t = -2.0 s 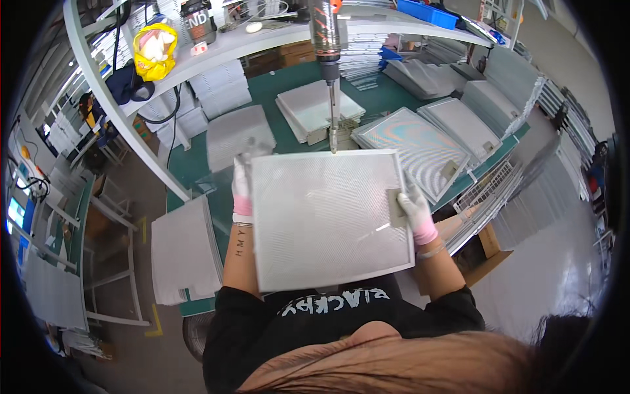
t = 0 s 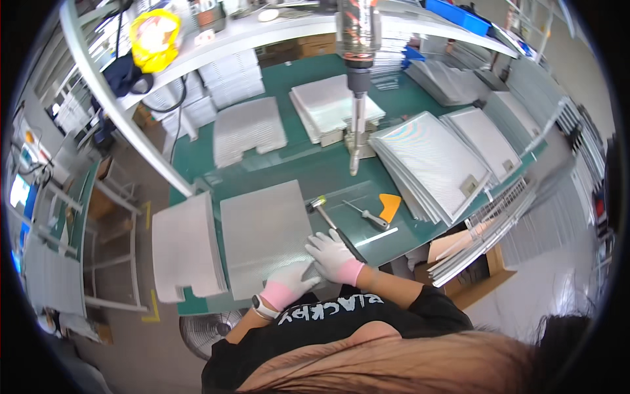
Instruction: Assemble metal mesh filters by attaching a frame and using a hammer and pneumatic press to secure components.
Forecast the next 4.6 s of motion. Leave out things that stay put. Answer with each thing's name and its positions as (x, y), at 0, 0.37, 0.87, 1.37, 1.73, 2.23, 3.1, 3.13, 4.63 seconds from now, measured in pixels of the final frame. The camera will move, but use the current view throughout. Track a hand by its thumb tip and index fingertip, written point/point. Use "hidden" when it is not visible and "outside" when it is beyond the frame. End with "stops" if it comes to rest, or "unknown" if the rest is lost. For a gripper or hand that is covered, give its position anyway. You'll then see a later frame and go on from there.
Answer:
framed metal mesh filter: (435, 163) (435, 163) (441, 168) (425, 199) (411, 236) (407, 240) (399, 239) (399, 239) (351, 253)
fine notched mesh sheet: (268, 236) (279, 228) stops
left hand: (318, 278)/(306, 258) (300, 260)/(291, 233) (324, 244)/(318, 221) (330, 209)/(328, 185) (365, 207)/(366, 171) (361, 222)/(366, 203) (350, 225)/(348, 202) (350, 226)/(348, 202) (266, 216)/(274, 210)
right hand: (321, 260)/(314, 244) (465, 203)/(486, 191) (478, 206)/(483, 200) (482, 231)/(483, 216) (464, 243)/(464, 228) (459, 243)/(459, 226) (463, 244)/(464, 225) (463, 244)/(464, 225) (435, 208)/(428, 203)

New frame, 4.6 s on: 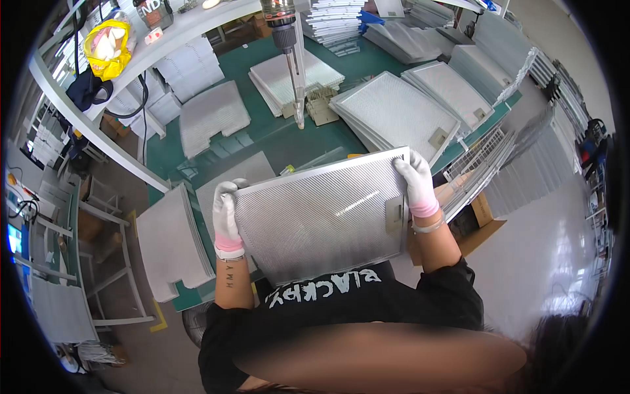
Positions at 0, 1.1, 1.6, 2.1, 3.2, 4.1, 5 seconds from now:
framed metal mesh filter: (323, 219) (265, 216) (240, 211) (232, 217) (207, 209) (182, 239) (197, 225)
black-handled hammer: hidden hidden (314, 203) hidden hidden (280, 223) (280, 223)
left hand: (229, 196)/(236, 189) (178, 192)/(181, 184) (283, 168)/(292, 158) (292, 185)/(298, 166) (301, 171)/(274, 151) (90, 278)/(94, 266) (102, 253)/(107, 243)
right hand: (397, 158)/(390, 154) (348, 170)/(341, 165) (327, 211)/(326, 193) (286, 207)/(281, 190) (288, 200)/(283, 179) (305, 235)/(297, 192) (297, 221)/(284, 208)

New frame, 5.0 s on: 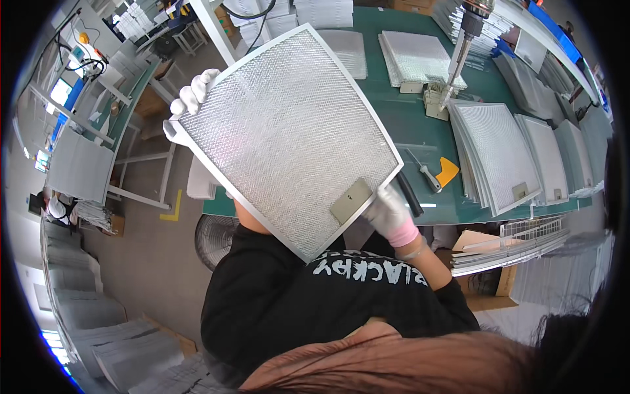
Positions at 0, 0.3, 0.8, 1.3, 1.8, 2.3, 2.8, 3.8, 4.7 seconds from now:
framed metal mesh filter: (285, 141) (292, 139) (283, 139) (294, 114) (427, 146) (453, 205) (501, 179) (501, 149) (501, 149)
left hand: (166, 121)/(181, 111) (163, 135)/(174, 124) (157, 124)/(174, 118) (189, 127)/(250, 58) (384, 89)/(405, 27) (439, 140)/(449, 99) (330, 150)/(331, 132) (319, 189)/(311, 165) (300, 68)/(280, 59)
right hand: (378, 189)/(369, 171) (359, 207)/(349, 192) (371, 195)/(358, 178) (378, 200)/(398, 155) (433, 198)/(437, 188) (462, 258)/(477, 241) (532, 220)/(531, 214) (457, 189)/(462, 176) (361, 173)/(363, 151)

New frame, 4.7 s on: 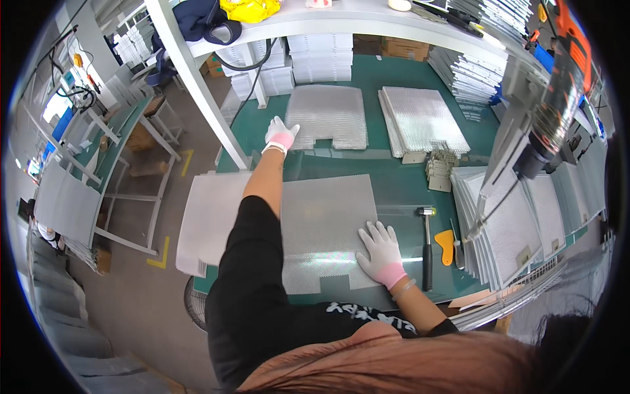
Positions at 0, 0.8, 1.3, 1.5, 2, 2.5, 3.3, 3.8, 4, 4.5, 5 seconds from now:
notched expanded mesh sheet: (326, 115) (335, 84) (341, 221) (338, 221) (336, 227) (335, 225) (338, 222) (338, 222) (338, 222) hidden hidden
shiny coarse mesh sheet: (423, 120) (423, 120) (423, 120) (423, 120) (423, 120) (423, 120) (428, 115) (418, 93) (343, 191) (340, 211) (338, 219)
left hand: (299, 128)/(278, 116) (288, 99)/(287, 95) (284, 241)/(279, 221) (302, 262)/(284, 241) (305, 265)/(286, 245) (303, 266)/(285, 245) (305, 276)/(295, 250) (323, 279)/(318, 253) (329, 260)/(328, 238) (313, 256)/(289, 228) (314, 258)/(293, 231)
right hand: (360, 254)/(364, 230) (363, 253)/(368, 231) (411, 237)/(412, 214) (384, 258)/(408, 222) (376, 264)/(389, 237) (375, 262)/(386, 240) (422, 133)/(443, 128) (423, 154)/(450, 141) (342, 277)/(365, 232) (386, 254)/(406, 220) (377, 256)/(391, 229)

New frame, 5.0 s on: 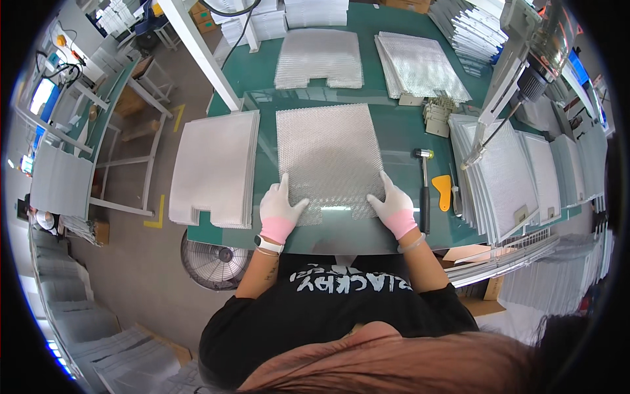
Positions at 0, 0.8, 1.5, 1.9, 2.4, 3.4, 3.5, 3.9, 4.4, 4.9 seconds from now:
shiny coarse mesh sheet: (330, 161) (331, 184) (329, 201) (328, 203) (331, 205) (345, 214) (352, 225) (353, 233) (349, 212) (352, 174)
olive metal latch: hidden hidden (340, 266) (337, 269) (335, 270) (357, 269) (374, 277) (373, 279) (365, 259) (344, 218)
left hand: (306, 201)/(284, 173) (306, 230)/(297, 196) (316, 251)/(328, 247) (316, 254)/(327, 251) (330, 261)/(335, 261) (358, 245)/(369, 217) (368, 253)/(378, 226) (369, 260)/(380, 236) (360, 242)/(373, 220) (357, 287)/(367, 281)
right hand: (371, 197)/(385, 171) (401, 99)/(400, 96) (352, 261)/(349, 258) (348, 262)/(347, 261) (361, 252)/(355, 254) (368, 257)/(356, 255) (385, 261)/(373, 256) (379, 257)/(376, 255) (360, 254)/(356, 252) (434, 267)/(433, 263)

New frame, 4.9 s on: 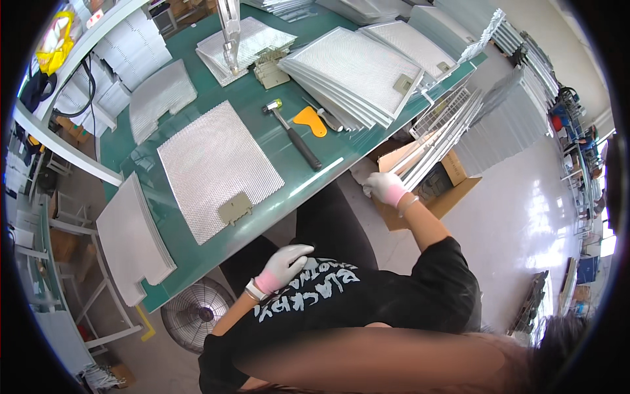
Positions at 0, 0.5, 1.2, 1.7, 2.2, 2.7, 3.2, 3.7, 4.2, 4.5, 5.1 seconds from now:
shiny coarse mesh sheet: (219, 169) (219, 169) (219, 169) (221, 177) (195, 150) (206, 169) (206, 171) (200, 170) (193, 156) (200, 160) (204, 169)
olive metal latch: (234, 208) (234, 208) (234, 208) (221, 229) (207, 190) (226, 205) (229, 204) (226, 212) (212, 192) (221, 195) (227, 200)
aluminum frame strip: (425, 144) (301, 195) (334, 242) (326, 248) (316, 241) (326, 220) (329, 220) (325, 234) (322, 235) (334, 227) (331, 231)
left hand: (304, 259)/(309, 247) (194, 239)/(209, 221) (220, 256)/(210, 245) (255, 214)/(273, 195) (236, 156)/(248, 144) (259, 173)/(277, 162) (184, 225)/(173, 218) (257, 191)/(262, 181) (243, 167)/(248, 165) (253, 169)/(260, 162) (183, 226)/(170, 209)
right hand: (368, 191)/(365, 188) (336, 206)/(320, 207) (294, 112)/(291, 120) (296, 217)/(289, 193) (295, 214)/(285, 195) (257, 156)/(255, 142) (267, 170)/(263, 165) (268, 178)/(264, 157) (275, 185)/(265, 165) (258, 158)/(253, 151) (260, 162)/(261, 160)

